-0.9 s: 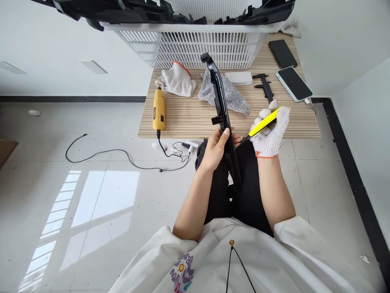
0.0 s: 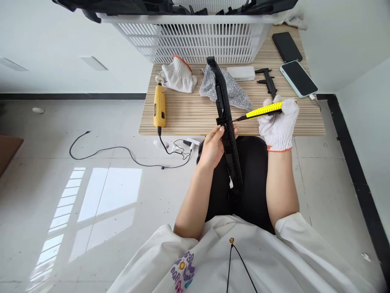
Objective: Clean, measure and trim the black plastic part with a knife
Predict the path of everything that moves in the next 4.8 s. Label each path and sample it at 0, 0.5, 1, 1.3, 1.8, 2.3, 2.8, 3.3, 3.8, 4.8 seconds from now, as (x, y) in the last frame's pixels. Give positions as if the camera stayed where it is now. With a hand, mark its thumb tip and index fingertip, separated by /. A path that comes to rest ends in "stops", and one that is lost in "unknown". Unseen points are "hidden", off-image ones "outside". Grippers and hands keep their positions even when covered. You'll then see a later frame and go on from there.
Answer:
long black plastic part: (228, 130) (229, 131) (231, 132) (227, 138) stops
yellow and black utility knife: (262, 112) (275, 113) (262, 107) (272, 103) (266, 105) (266, 106) (257, 114) (255, 109) (258, 110) (258, 111)
left hand: (225, 126)/(230, 125) (228, 126)/(232, 127) (229, 127)/(232, 128) (231, 116)/(226, 108) (227, 92)/(220, 103) (224, 95)/(218, 103) (224, 95)/(216, 95) (222, 92)/(219, 98) (216, 91)/(219, 94) (215, 91)/(218, 97)
right hand: (284, 95)/(273, 103) (255, 109)/(256, 108) (249, 102)/(248, 95) (260, 94)/(255, 93) (250, 99)/(249, 100) (247, 101)/(247, 104) (237, 112)/(240, 109) (234, 112)/(237, 111) (236, 112)/(239, 112) (241, 111)/(241, 111)

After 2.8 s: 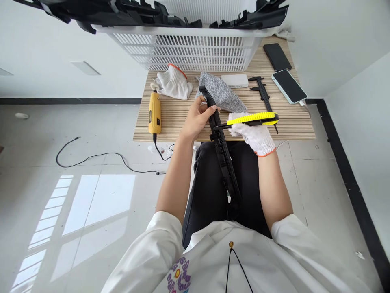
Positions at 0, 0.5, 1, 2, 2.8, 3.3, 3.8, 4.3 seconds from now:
long black plastic part: (220, 143) (220, 143) (221, 143) (221, 144) (225, 146) (227, 148) (223, 149) (228, 150)
yellow and black utility knife: (251, 120) (249, 116) (251, 116) (252, 118) (253, 119) (257, 116) (263, 114) (262, 115)
left hand: (219, 103)/(211, 102) (217, 99)/(214, 105) (211, 99)/(214, 101) (210, 99)/(213, 104) (205, 97)/(208, 95) (233, 148)/(235, 138) (223, 137)/(226, 126) (220, 145)/(210, 121)
right hand: (232, 119)/(234, 115) (229, 119)/(232, 117) (231, 119)/(233, 118) (236, 118)/(236, 117) (233, 120)/(234, 118) (239, 112)/(239, 112) (248, 108)/(247, 109) (248, 109)/(247, 110)

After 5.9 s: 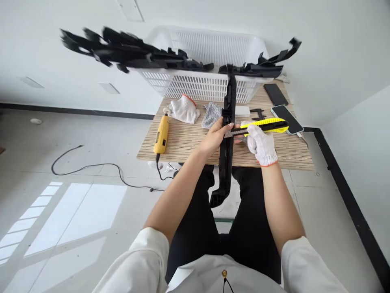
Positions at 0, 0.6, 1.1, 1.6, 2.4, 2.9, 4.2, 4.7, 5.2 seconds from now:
long black plastic part: (227, 134) (223, 120) (223, 121) (226, 120) (227, 121) (228, 127) (224, 124) (221, 128) (202, 119)
yellow and black utility knife: (262, 127) (260, 128) (262, 133) (261, 132) (263, 131) (264, 131) (264, 137) (265, 136) (239, 150)
left hand: (233, 120)/(232, 120) (226, 117)/(230, 120) (224, 116)/(228, 118) (229, 117)/(234, 121) (228, 119)/(232, 122) (234, 122)/(234, 122) (230, 114)/(229, 114) (225, 113)/(225, 114) (201, 101)/(205, 103)
right hand: (246, 121)/(250, 132) (246, 124)/(247, 127) (249, 128)/(251, 131) (248, 126)/(248, 127) (253, 123)/(251, 128) (255, 124)/(255, 128) (249, 133)/(247, 134) (253, 131)/(253, 132) (230, 151)/(226, 150)

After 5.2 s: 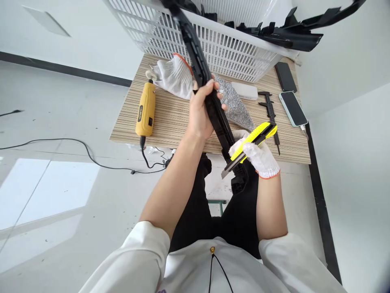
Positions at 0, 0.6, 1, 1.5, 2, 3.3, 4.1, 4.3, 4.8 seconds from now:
long black plastic part: (211, 99) (182, 89) (204, 76) (219, 65) (257, 57) (337, 56) (232, 50) (232, 33) (238, 60)
yellow and black utility knife: (251, 143) (252, 142) (259, 141) (268, 145) hidden (295, 146) (298, 135) (303, 110) (290, 128)
left hand: (209, 72)/(213, 77) (160, 69)/(172, 66) (225, 82)/(213, 81) (246, 107)/(233, 107) (260, 117)/(246, 118) outside (253, 99)/(246, 96) (255, 99)/(249, 96) (243, 88)/(242, 101)
right hand: (241, 144)/(233, 142) (238, 147)/(228, 153) (247, 142)/(236, 148) (262, 140)/(247, 147) unknown

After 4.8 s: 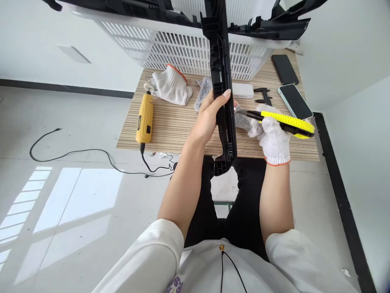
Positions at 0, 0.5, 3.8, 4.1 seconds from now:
long black plastic part: (219, 61) (228, 67) (233, 79) (227, 82)
left hand: (228, 87)/(232, 101) (232, 95)/(230, 107) (246, 105)/(233, 113) (241, 105)/(226, 111)
right hand: (261, 117)/(256, 118) (256, 121)/(253, 122) (256, 128)/(251, 132) (255, 134)/(254, 133)

